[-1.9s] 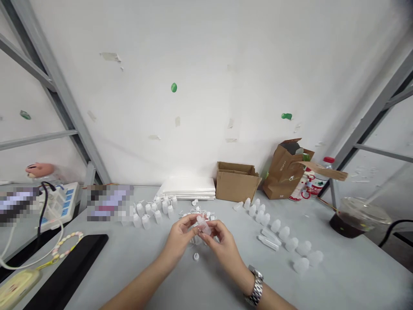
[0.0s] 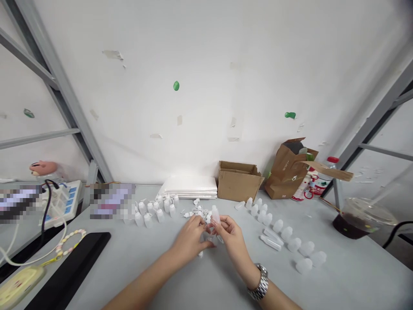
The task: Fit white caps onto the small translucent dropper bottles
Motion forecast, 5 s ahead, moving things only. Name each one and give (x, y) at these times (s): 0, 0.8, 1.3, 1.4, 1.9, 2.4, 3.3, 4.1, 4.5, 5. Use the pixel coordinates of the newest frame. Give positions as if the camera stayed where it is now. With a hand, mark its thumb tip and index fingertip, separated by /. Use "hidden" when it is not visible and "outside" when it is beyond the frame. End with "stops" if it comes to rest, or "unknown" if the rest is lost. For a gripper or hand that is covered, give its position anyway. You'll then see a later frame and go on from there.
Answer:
small translucent dropper bottle: (216, 215) (218, 215) (203, 228) (203, 228) (205, 229) (206, 225) (206, 226) (209, 220) (210, 222) (206, 228)
small white cap: (201, 254) (201, 247) (196, 219) (197, 219) (198, 220) (199, 219) (200, 219) (204, 213) (202, 216) (197, 221)
left hand: (214, 246)/(213, 235) (205, 245)/(207, 248) (193, 210)/(193, 216) (195, 211)/(194, 217) (201, 218)/(200, 212) (199, 217)/(198, 212) (199, 217)/(197, 212) (194, 210)/(200, 204) (190, 209)/(195, 197) (190, 210)/(198, 200)
right hand: (213, 220)/(212, 221) (217, 219)/(214, 221) (202, 235)/(201, 236) (202, 236)/(202, 235) (203, 236)/(204, 236) (208, 227)/(207, 233) (207, 228)/(208, 232) (212, 223)/(211, 230) (212, 227)/(211, 227) (208, 234)/(206, 232)

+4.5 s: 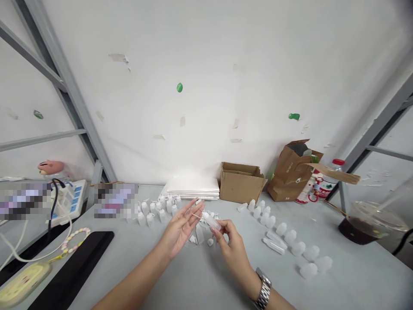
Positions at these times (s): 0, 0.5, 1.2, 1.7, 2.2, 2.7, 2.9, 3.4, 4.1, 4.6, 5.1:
small translucent dropper bottle: (212, 224) (208, 229) (207, 229) (207, 231) (208, 228) (207, 228) (207, 229) (210, 227) (127, 240) (128, 230) (121, 228)
small white cap: (205, 217) (199, 222) (198, 223) (199, 225) (201, 222) (201, 221) (202, 223) (204, 221) (128, 236) (129, 225) (119, 225)
left hand: (192, 210)/(197, 199) (192, 211)/(200, 202) (193, 213)/(202, 204) (196, 215)/(202, 204) (195, 212)/(207, 212) (198, 213)/(205, 209) (201, 217)/(205, 213) (209, 227)/(210, 214) (133, 238)/(124, 224) (134, 228)/(129, 223) (136, 231)/(124, 223)
right hand: (214, 228)/(213, 229) (210, 236)/(208, 234) (209, 235)/(209, 237) (209, 237)/(209, 238) (210, 233)/(210, 237) (208, 235)/(209, 234) (208, 235)/(209, 236) (210, 234)/(210, 233) (211, 235)/(212, 218) stops

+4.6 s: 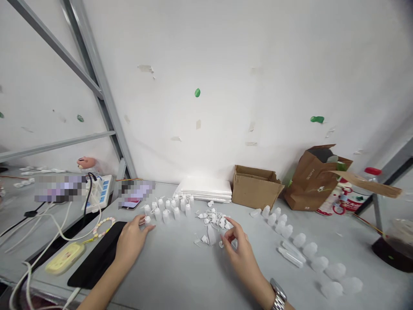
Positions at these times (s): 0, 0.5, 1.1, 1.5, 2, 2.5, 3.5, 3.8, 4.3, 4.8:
small translucent dropper bottle: (290, 257) (290, 257) (284, 251) (283, 250) (251, 232) (219, 224) (217, 227) (218, 229) (218, 231) (219, 224)
small white cap: (205, 239) (205, 239) (205, 239) (205, 239) (200, 230) (208, 215) (213, 220) (213, 220) (213, 223) (214, 216)
left hand: (151, 222)/(147, 217) (153, 224)/(142, 216) (195, 237)/(196, 233) (197, 244)/(200, 235) (196, 225)/(197, 229) (212, 212)/(215, 214) (212, 215)/(218, 219) (215, 218)/(219, 219) (217, 222)/(222, 221) (214, 220)/(222, 212)
right hand: (224, 235)/(225, 219) (223, 236)/(223, 220) (296, 257)/(288, 258) (294, 256)/(286, 258) (249, 230)/(247, 229) (217, 227)/(218, 228) (213, 230)/(215, 232) (214, 233)/(214, 233) (214, 232)/(216, 236) (218, 227)/(218, 229)

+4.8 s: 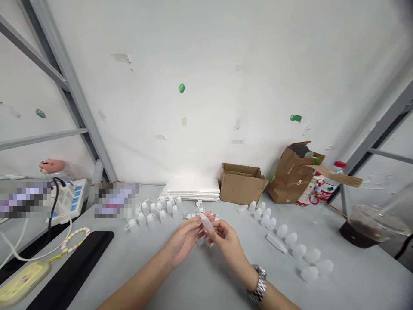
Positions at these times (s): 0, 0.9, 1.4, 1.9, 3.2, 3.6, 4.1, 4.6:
right hand: (206, 227)/(206, 229) (204, 231)/(204, 228) (205, 230)/(208, 232) (209, 234)/(205, 231) (208, 227)/(207, 239) (206, 228)/(207, 232) (206, 229)/(206, 232) (207, 226)/(208, 236)

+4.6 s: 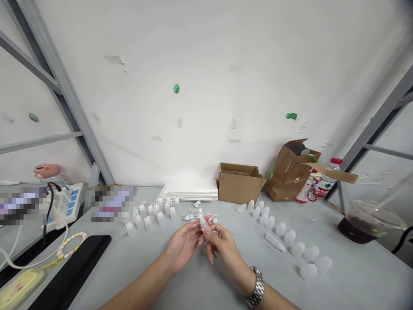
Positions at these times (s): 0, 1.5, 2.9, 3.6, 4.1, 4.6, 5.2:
small translucent dropper bottle: (205, 226) (203, 232) (205, 226) (205, 234) (204, 233) (200, 235) (203, 230)
small white cap: (201, 218) (199, 223) (201, 217) (200, 225) (200, 225) (193, 224) (199, 223)
left hand: (199, 223)/(209, 217) (199, 219)/(206, 219) (199, 216)/(211, 216) (202, 221)/(209, 220) (199, 219)/(203, 220) (192, 211)/(193, 214) (199, 217)/(204, 217)
right hand: (205, 227)/(206, 237) (210, 226)/(200, 240) (208, 224)/(204, 236) (210, 224)/(201, 239) (200, 235)/(202, 238) (197, 239)/(202, 241) (200, 236)/(202, 236)

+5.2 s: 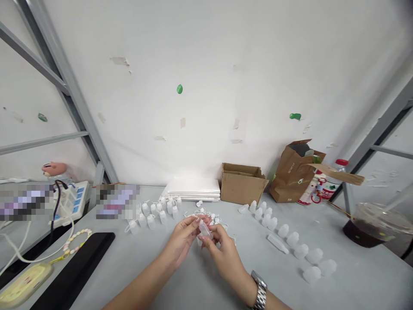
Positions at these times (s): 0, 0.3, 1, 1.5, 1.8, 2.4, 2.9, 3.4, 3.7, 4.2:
right hand: (202, 235)/(204, 235) (206, 234)/(205, 236) (207, 227)/(205, 242) (206, 229)/(205, 236) (207, 233)/(206, 234) (208, 227)/(207, 235) (210, 227)/(212, 239) (209, 226)/(211, 238) (209, 225)/(209, 236) (209, 231)/(207, 232)

